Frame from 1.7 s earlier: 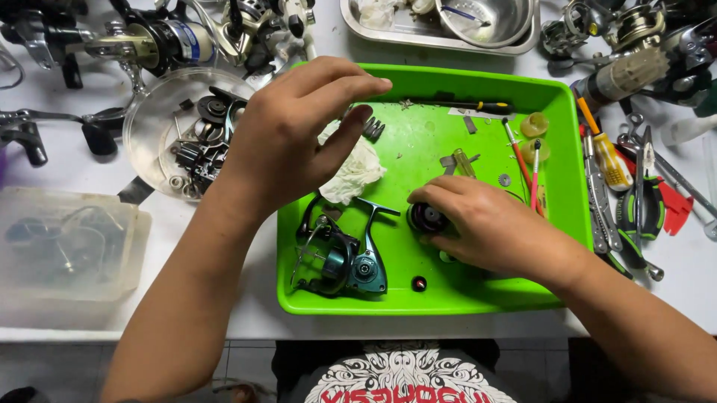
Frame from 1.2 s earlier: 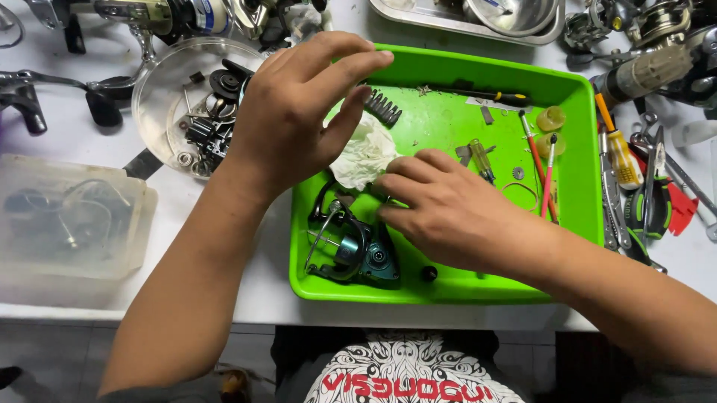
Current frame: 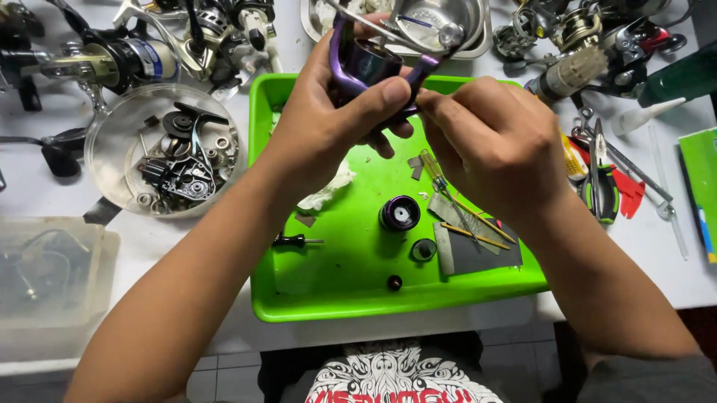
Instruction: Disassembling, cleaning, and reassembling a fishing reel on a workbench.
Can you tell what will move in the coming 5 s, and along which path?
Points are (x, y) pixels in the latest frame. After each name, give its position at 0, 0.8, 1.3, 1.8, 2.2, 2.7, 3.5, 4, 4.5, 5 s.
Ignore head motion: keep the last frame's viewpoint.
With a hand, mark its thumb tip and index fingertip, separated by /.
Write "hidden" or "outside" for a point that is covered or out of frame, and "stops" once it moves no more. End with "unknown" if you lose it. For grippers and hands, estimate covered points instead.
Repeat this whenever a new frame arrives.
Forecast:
spinning reel body: (375, 67) (367, 87) (370, 94) (380, 117) (382, 126) (390, 127) (388, 126) (386, 122) stops
purple reel spool: (399, 214) (409, 200) (520, 111) (516, 49) (491, 64) (463, 76) (444, 87) (431, 91) (430, 98) (429, 105)
left hand: (402, 88)/(382, 28) (404, 108)/(374, 58) (409, 114)/(381, 64) (417, 142)/(401, 73) (420, 152)/(406, 77) (423, 154)/(408, 70) (420, 154)/(407, 74) (420, 149)/(402, 69) (420, 154)/(408, 65) (420, 158)/(405, 80)
right hand: (422, 102)/(428, 102) (412, 221)/(399, 179) (542, 104)/(497, 86) (552, 36)/(508, 42) (519, 41)/(481, 54) (493, 62)/(473, 69) (466, 91)/(463, 95) (456, 110)/(448, 95) (459, 119)/(454, 104) (454, 129)/(449, 96)

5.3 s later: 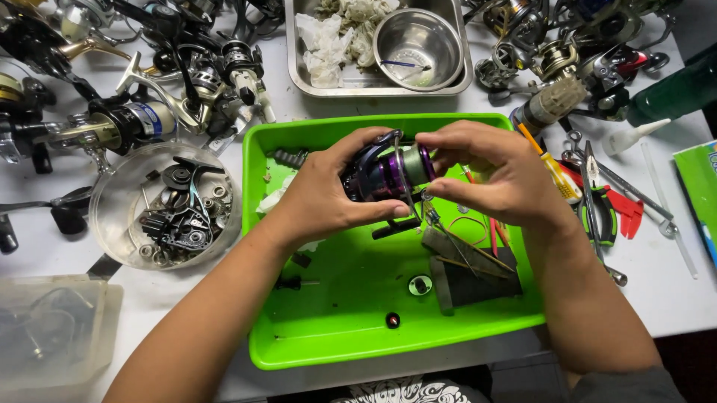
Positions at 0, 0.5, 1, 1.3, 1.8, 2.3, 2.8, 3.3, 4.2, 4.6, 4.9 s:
spinning reel body: (367, 177) (373, 179) (352, 158) (342, 146) (363, 170) (364, 175) (362, 175) (362, 174) (364, 177) (366, 179) (363, 187)
purple reel spool: (406, 168) (415, 173) (378, 129) (368, 113) (400, 161) (403, 166) (404, 165) (406, 165) (443, 135) (446, 136) (436, 143)
left hand: (404, 215)/(393, 137) (407, 211)/(395, 144) (356, 142)/(362, 118) (363, 144)/(350, 113) (375, 155)/(383, 141) (384, 170)/(379, 147) (399, 190)/(384, 147) (393, 181)/(386, 146) (370, 149)/(381, 140) (367, 154)/(381, 143) (363, 155)/(378, 144)
right hand: (429, 190)/(420, 140) (438, 162)/(422, 138) (432, 140)/(423, 145) (427, 151)/(422, 126) (417, 182)/(409, 140) (418, 186)/(412, 142) (418, 186)/(416, 142) (417, 182)/(417, 142) (476, 123)/(448, 96) (464, 124)/(429, 109) (452, 133)/(412, 119)

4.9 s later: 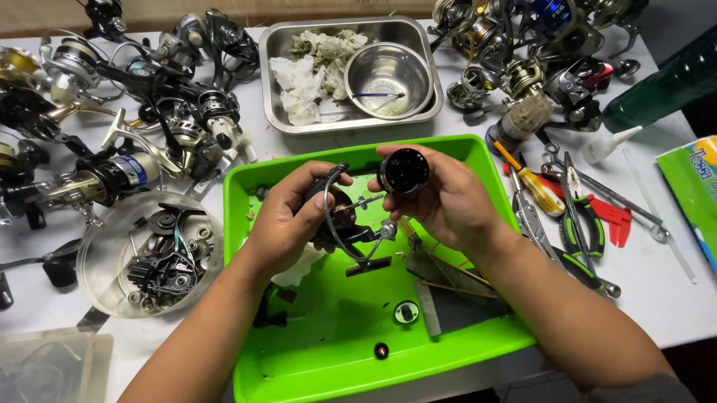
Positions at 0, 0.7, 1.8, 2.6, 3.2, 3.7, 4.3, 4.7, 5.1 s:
spinning reel body: (334, 222) (307, 253) (313, 269) (312, 268) (311, 267) (315, 262) (308, 256) stops
purple reel spool: (404, 172) (375, 201) (361, 221) (368, 219) (369, 218) (361, 211) (353, 220) (352, 229) (353, 235)
left hand: (329, 193)/(347, 178) (291, 208)/(321, 206) (307, 243)/(328, 233) (306, 243)/(329, 232) (306, 243)/(327, 233) (307, 233)/(323, 222) stops
right hand: (418, 163)/(380, 151) (386, 180)/(353, 189) (368, 198)/(347, 214) (371, 196)/(350, 214) (377, 194)/(349, 207) (383, 201)/(361, 178) (367, 222)/(357, 190) (374, 240)/(356, 198) (378, 253)/(361, 219)

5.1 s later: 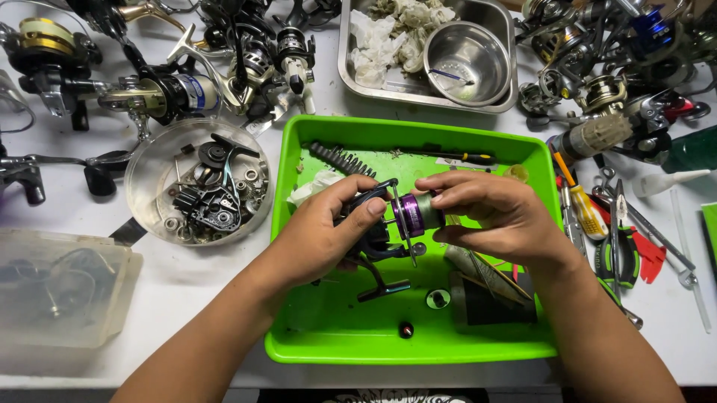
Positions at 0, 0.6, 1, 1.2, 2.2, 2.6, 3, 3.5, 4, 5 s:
spinning reel body: (370, 228) (369, 228) (371, 231) (371, 234) (369, 233) (369, 235) (369, 235) (383, 195) (404, 129) (364, 116)
purple reel spool: (418, 214) (407, 218) (407, 218) (407, 223) (405, 221) (404, 223) (405, 224) (426, 192) (372, 107) hidden
small translucent yellow screwdriver: hidden hidden hidden hidden hidden hidden hidden (459, 240) (459, 240) (479, 237)
left hand: (377, 199)/(385, 195) (381, 199)/(390, 198) (380, 195)/(390, 199) (377, 196)/(385, 198) (377, 194)/(391, 198) (374, 195)/(391, 199) (375, 198)/(390, 201) (424, 229)/(403, 173) (413, 110)/(398, 115) (351, 96)/(343, 77)
right hand: (437, 237)/(433, 199) (427, 239)/(416, 186) (428, 232)/(419, 193) (428, 220)/(422, 212) (424, 238)/(416, 200) (425, 245)/(419, 204) (425, 240)/(417, 200) (447, 216)/(442, 164) unknown

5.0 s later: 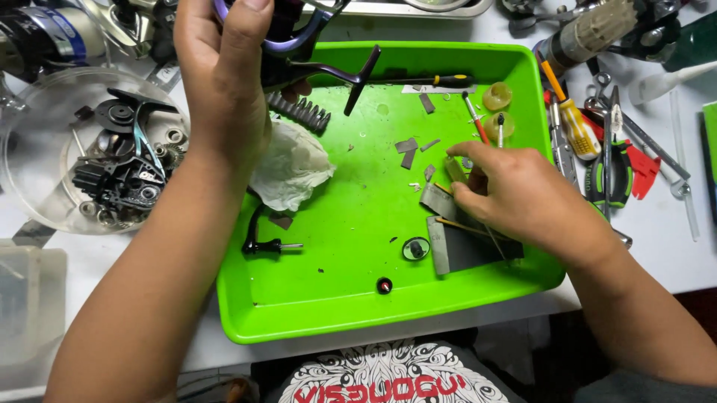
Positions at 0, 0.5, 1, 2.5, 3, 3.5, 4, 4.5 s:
spinning reel body: (289, 34) (233, 37) (221, 35) (254, 39) (267, 28) (282, 31) (298, 53) (322, 68)
purple reel spool: hidden hidden hidden hidden outside outside (342, 15) (378, 43)
round drag knob: (416, 249) (416, 249) (416, 249) (419, 253) (408, 256) (407, 254) outside (414, 16)
crumpled white tissue: (290, 166) (269, 160) (296, 60) (309, 130) (309, 130) (309, 130) (309, 130) hidden
left hand: (260, 2)/outside outside/(179, 3) outside/(168, 12) (232, 3)/(206, 10) (299, 31)/outside (307, 33)/outside (338, 73)/(312, 6) (365, 93)/(338, 27)
right hand: (455, 186)/(447, 149) (297, 173)/(309, 167) (323, 49)/(341, 62) (419, 258)/(403, 228) (428, 222)/(420, 208) (414, 271)/(407, 252) (482, 16)/outside (423, 50)/outside

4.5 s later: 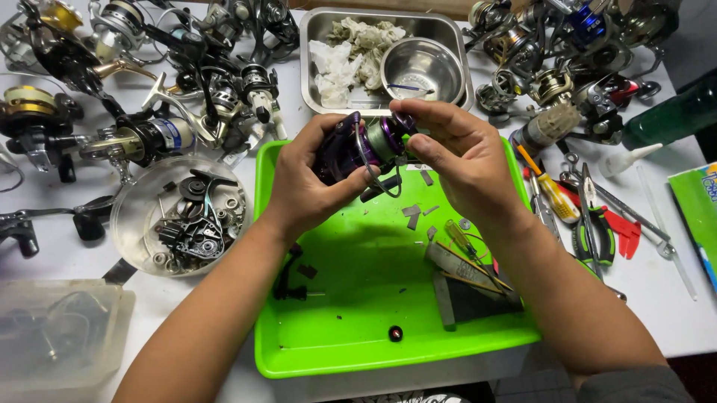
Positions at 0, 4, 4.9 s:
spinning reel body: (345, 154) (347, 154) (359, 167)
purple reel spool: (382, 139) (384, 140) (396, 160)
round drag knob: (403, 124) (400, 134) (413, 156)
left hand: (374, 170)/(357, 130) (374, 169)/(360, 133) (381, 186)/(372, 142)
right hand: (411, 143)/(403, 106) (519, 380)/(518, 342) (418, 146)/(422, 151)

